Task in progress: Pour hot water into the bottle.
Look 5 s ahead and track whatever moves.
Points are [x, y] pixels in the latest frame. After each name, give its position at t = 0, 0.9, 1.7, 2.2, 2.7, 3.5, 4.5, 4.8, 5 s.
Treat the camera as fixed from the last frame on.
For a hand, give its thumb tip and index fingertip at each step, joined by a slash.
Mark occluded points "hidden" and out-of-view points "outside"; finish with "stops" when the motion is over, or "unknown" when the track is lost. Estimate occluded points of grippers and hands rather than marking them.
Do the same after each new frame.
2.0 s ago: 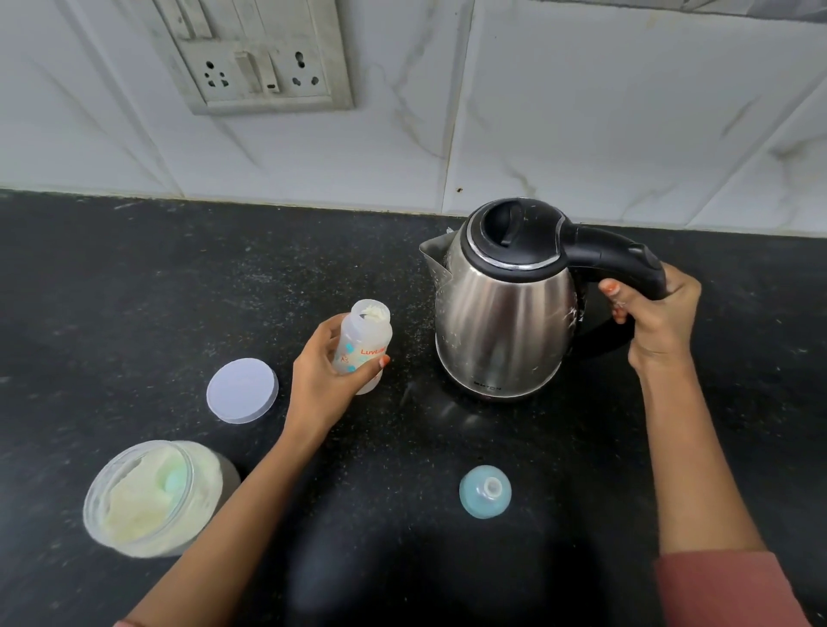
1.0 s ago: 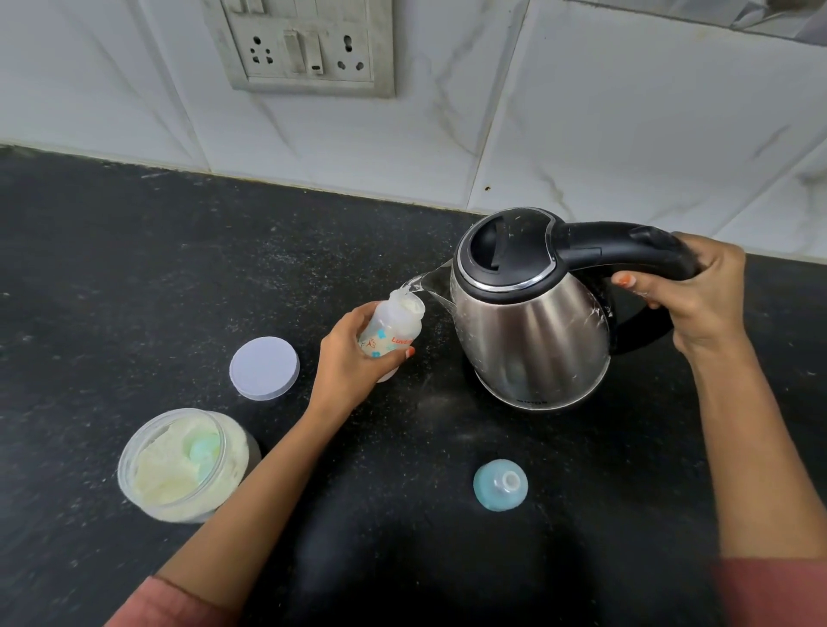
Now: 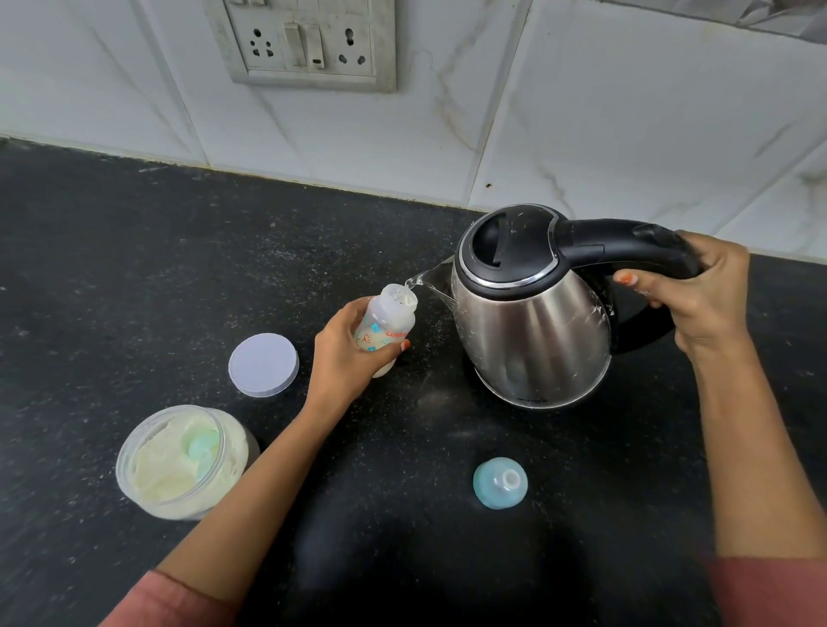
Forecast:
steel electric kettle with black handle: [531, 312] [524, 312] [523, 313] [521, 312] [521, 313] [526, 313] [586, 310] stops
clear printed baby bottle: [384, 327] [380, 327] [380, 327] [375, 324] [377, 324] [383, 322] [408, 327] [414, 327] [416, 328]
left hand: [402, 341]/[375, 295] [401, 341]/[373, 296] [402, 343]/[373, 297] [397, 338]/[367, 295] [398, 338]/[369, 296] [407, 336]/[377, 295] [430, 346]/[400, 299] [436, 344]/[405, 299] [436, 345]/[407, 301]
right hand: [620, 265]/[634, 230] [609, 267]/[626, 229] [621, 263]/[621, 225] [613, 263]/[618, 227] [604, 268]/[617, 226] [629, 263]/[629, 224] [696, 269]/[697, 262] [695, 275]/[698, 262] [700, 284]/[696, 278]

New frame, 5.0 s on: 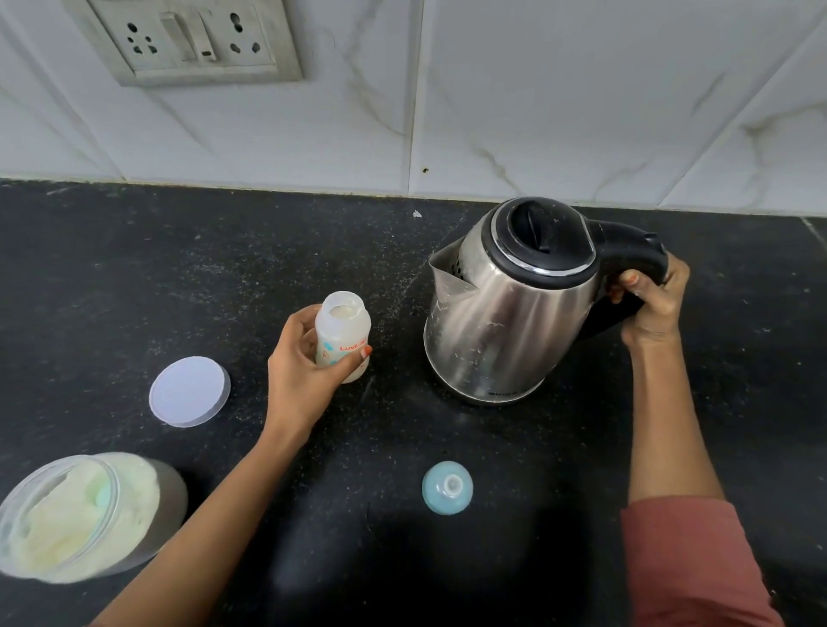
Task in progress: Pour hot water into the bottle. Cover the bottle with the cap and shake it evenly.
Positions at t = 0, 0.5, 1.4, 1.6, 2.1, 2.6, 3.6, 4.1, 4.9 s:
steel electric kettle with black handle: [512, 303] [516, 308] [501, 327] stops
clear printed baby bottle: [342, 336] [346, 350] [303, 502] [291, 521] [286, 527] [281, 538] stops
blue bottle cap with clear cover: [447, 487] [447, 487] [442, 489] [445, 479] [398, 476] [288, 511] [294, 500] stops
left hand: [366, 351]/[329, 308] [371, 366]/[334, 322] [332, 530]/[296, 480] [322, 546]/[283, 496] [320, 551]/[280, 501] stops
right hand: [627, 258]/[622, 252] [632, 264]/[620, 243] [426, 476]/[440, 447] [413, 506]/[430, 451] [366, 512]/[394, 440] [262, 561]/[258, 470] [237, 558]/[293, 468] [259, 556]/[279, 469] [272, 573]/[278, 454]

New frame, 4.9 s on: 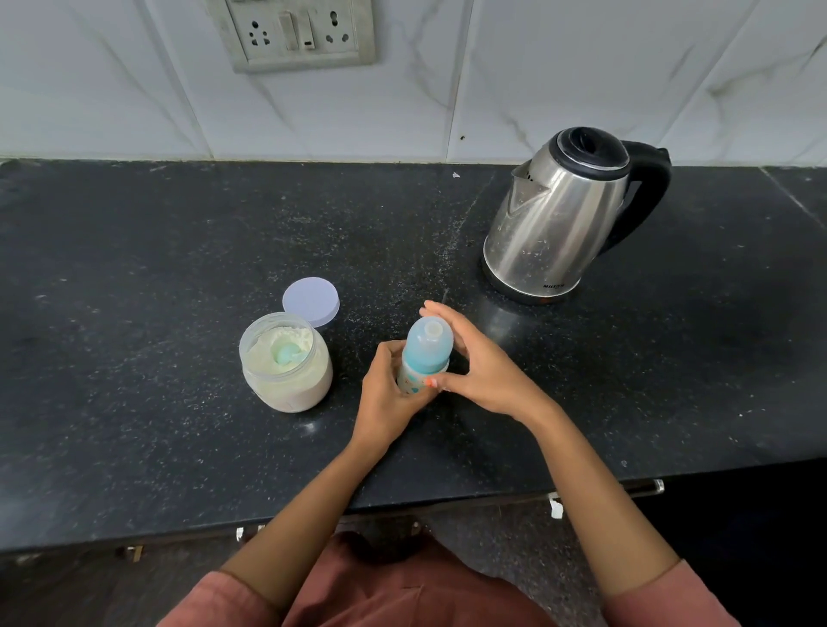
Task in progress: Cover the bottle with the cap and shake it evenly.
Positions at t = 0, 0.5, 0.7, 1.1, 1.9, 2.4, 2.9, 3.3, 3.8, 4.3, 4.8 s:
clear printed baby bottle: [416, 376] [416, 378] [416, 377] [415, 377] [415, 378] [414, 378] [426, 370] [514, 329] [504, 345] [489, 359] [479, 359]
blue bottle cap with clear cover: [428, 345] [427, 346] [428, 346] [428, 345] [428, 345] [427, 345] [448, 328] [570, 297] [563, 306] [534, 297] [526, 299]
left hand: [443, 385]/[414, 347] [440, 386]/[414, 348] [442, 386]/[415, 348] [441, 386]/[415, 347] [445, 384]/[417, 349] [440, 383]/[416, 350] [433, 407]/[400, 339] [416, 365]/[401, 325] [402, 359]/[389, 334] [402, 362]/[389, 337] [404, 359]/[391, 328]
right hand: [425, 383]/[420, 305] [407, 380]/[420, 306] [433, 377]/[418, 310] [413, 375]/[423, 313] [416, 374]/[426, 322] [412, 370]/[435, 316] [416, 362]/[438, 330] [540, 303]/[535, 299] [518, 317]/[518, 305] [504, 320]/[500, 309] [490, 323]/[495, 307]

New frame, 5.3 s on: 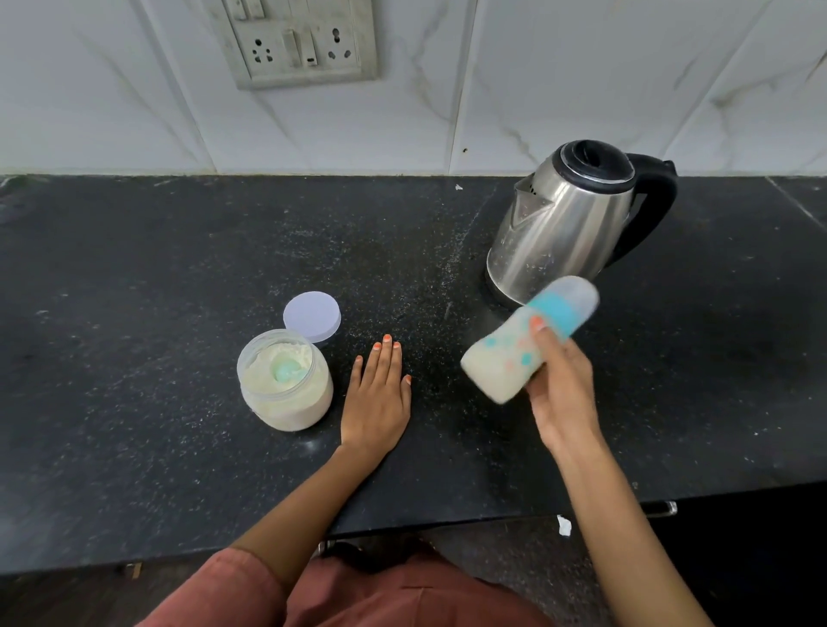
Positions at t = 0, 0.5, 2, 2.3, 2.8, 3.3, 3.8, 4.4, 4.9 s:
clear printed baby bottle: [508, 356] [479, 380] [480, 366] [506, 346] [454, 407] [508, 356] [485, 376] [514, 353] [475, 388]
blue bottle cap with clear cover: [563, 306] [521, 319] [540, 325] [571, 320] [493, 344] [570, 317] [539, 318] [581, 325] [526, 331]
right hand: [527, 322]/[529, 312] [496, 338]/[499, 327] [496, 336]/[500, 324] [530, 318]/[529, 310] [462, 375]/[467, 351] [537, 322]/[529, 311] [505, 337]/[505, 326] [540, 326]/[538, 317] [495, 348]/[491, 338]

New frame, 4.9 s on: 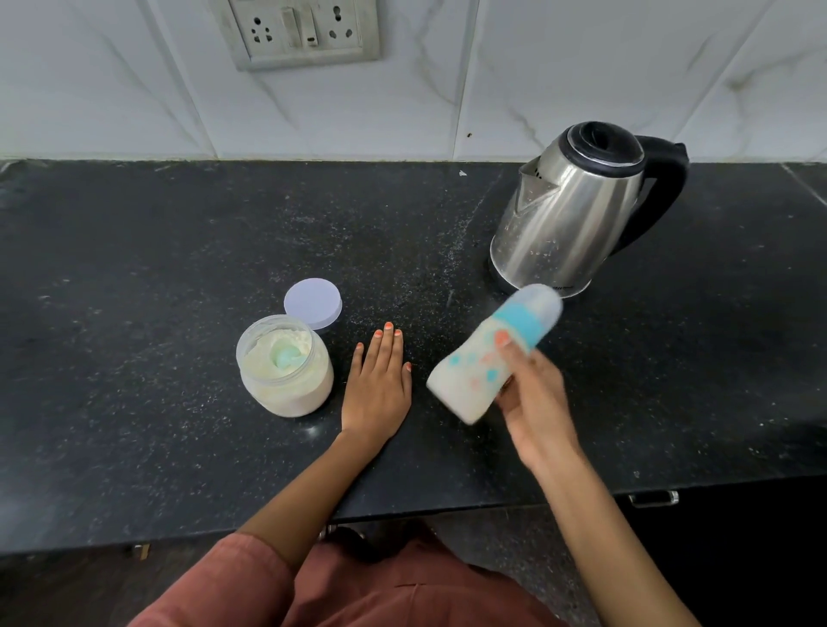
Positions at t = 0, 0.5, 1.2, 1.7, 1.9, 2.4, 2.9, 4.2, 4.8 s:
clear printed baby bottle: [476, 375] [461, 404] [470, 400] [504, 359] [482, 386] [466, 398] [518, 344] [464, 392] [510, 352]
blue bottle cap with clear cover: [529, 317] [494, 331] [504, 329] [563, 316] [529, 321] [505, 330] [584, 315] [516, 335] [577, 327]
right hand: [497, 334]/[492, 325] [473, 365]/[470, 346] [486, 364]/[482, 344] [533, 323]/[526, 317] [505, 344]/[494, 334] [482, 362]/[477, 343] [545, 315]/[535, 305] [483, 359]/[482, 341] [537, 325]/[531, 317]

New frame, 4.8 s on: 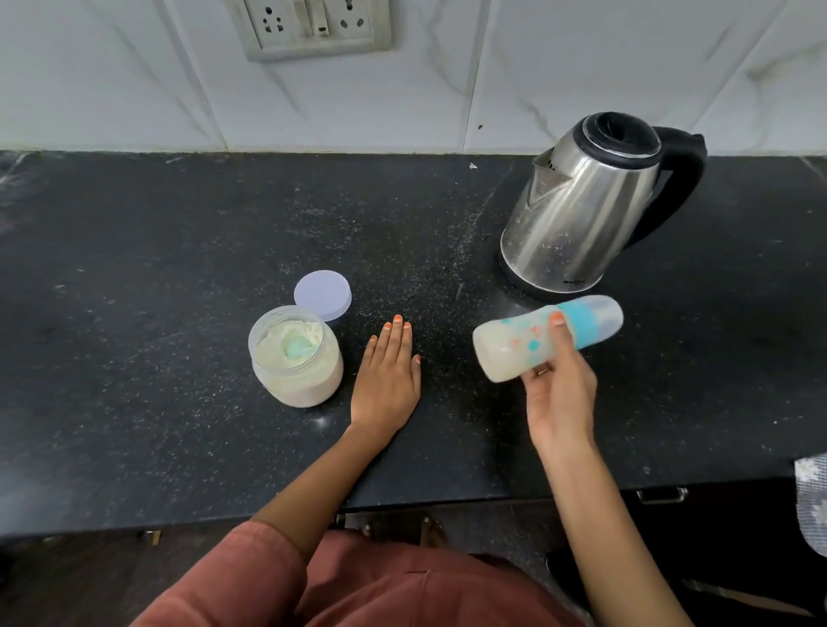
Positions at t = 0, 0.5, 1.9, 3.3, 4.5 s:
clear printed baby bottle: [521, 345] [502, 352] [493, 352] [465, 391] [470, 394]
blue bottle cap with clear cover: [589, 321] [569, 310] [551, 300] [503, 324] [497, 323]
right hand: [549, 318]/[542, 310] [527, 321]/[523, 312] [517, 316]/[514, 304] [475, 355]/[475, 336] [468, 361]/[477, 337]

